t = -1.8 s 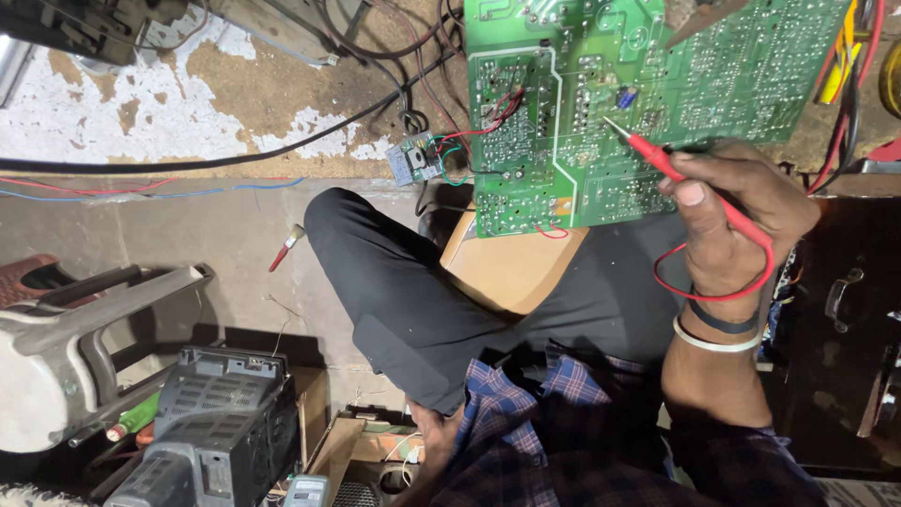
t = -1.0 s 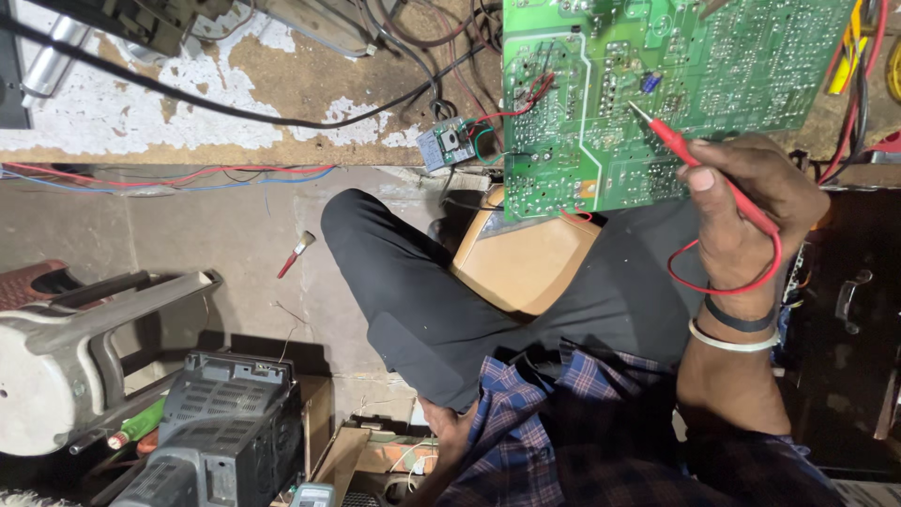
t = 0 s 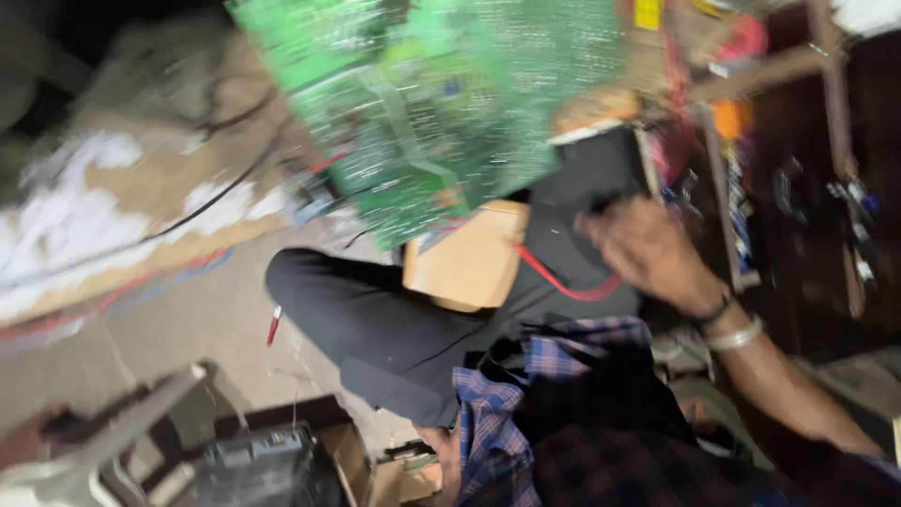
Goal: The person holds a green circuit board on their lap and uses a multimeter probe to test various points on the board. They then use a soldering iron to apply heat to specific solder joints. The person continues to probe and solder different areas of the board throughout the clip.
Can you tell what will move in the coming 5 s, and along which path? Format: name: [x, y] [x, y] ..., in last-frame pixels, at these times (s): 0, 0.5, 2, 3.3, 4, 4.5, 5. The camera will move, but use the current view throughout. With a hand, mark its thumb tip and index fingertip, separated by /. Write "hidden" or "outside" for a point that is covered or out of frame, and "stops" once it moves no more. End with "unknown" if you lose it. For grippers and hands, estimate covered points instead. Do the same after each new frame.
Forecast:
green-handled screwdriver: hidden hidden [812, 174] [531, 175] [527, 174] hidden hidden
left hand: [467, 395]/[426, 385] [466, 384]/[419, 369] [480, 380]/[421, 374] [477, 387]/[408, 387] [478, 390]/[409, 389] [471, 388]/[402, 388] [463, 380]/[395, 383]
right hand: [607, 245]/[593, 231] [832, 99]/[831, 90] [796, 186]/[825, 166] [564, 184]/[558, 177] [562, 178]/[555, 177] [858, 67]/[846, 70] outside

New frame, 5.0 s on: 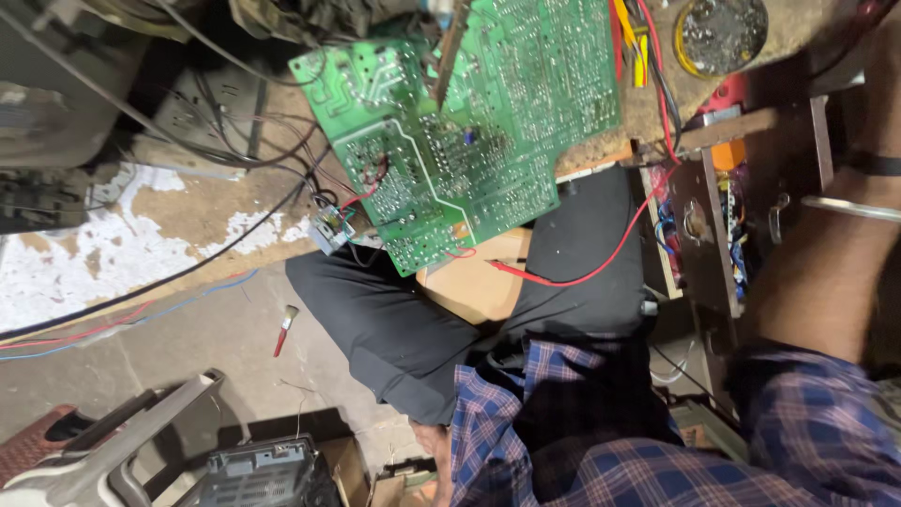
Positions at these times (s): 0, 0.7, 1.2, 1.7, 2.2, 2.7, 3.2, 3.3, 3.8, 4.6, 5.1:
red and black soldering iron: hidden hidden [828, 51] [697, 144] [557, 245] [559, 239] [559, 232] [563, 234] [611, 209] [550, 194] [620, 125]
left hand: [454, 396]/[389, 409] [455, 389]/[396, 404] [457, 396]/[398, 406] [465, 401]/[405, 400] [472, 407]/[405, 415] stops
right hand: [815, 32]/[814, 34] [793, 53]/[799, 48] [798, 93]/[812, 84] [754, 190]/[766, 169] [582, 278]/[585, 245] [582, 274]/[593, 240] [584, 262]/[598, 234] [586, 265]/[597, 238] [639, 229]/[643, 245] [601, 233]/[584, 195] [653, 169]/[639, 128]

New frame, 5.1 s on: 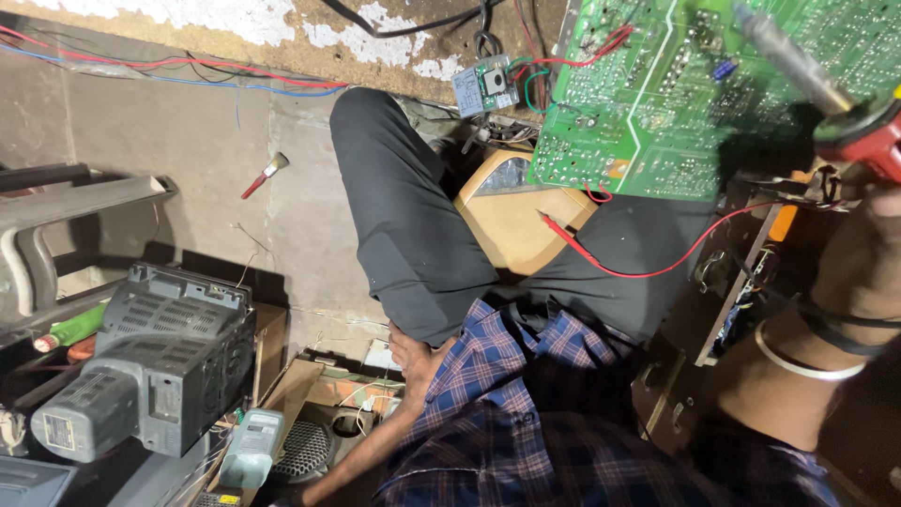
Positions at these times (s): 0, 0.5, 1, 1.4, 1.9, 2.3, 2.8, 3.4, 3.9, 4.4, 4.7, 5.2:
red and black soldering iron: [862, 130] [759, 143] [708, 168] [704, 170] [723, 161] [700, 176] [703, 175] [714, 165] [705, 167] [715, 157] [728, 152] [733, 157]
right hand: [877, 195]/[874, 143] [763, 198]/[792, 179] [707, 222]/[748, 199] [697, 229]/[732, 186] [746, 202]/[767, 186] [709, 222]/[736, 203] [701, 228]/[743, 198] [703, 216]/[752, 190] [704, 228]/[740, 194] [708, 212]/[754, 178] [721, 213]/[757, 175] [718, 206]/[763, 188]

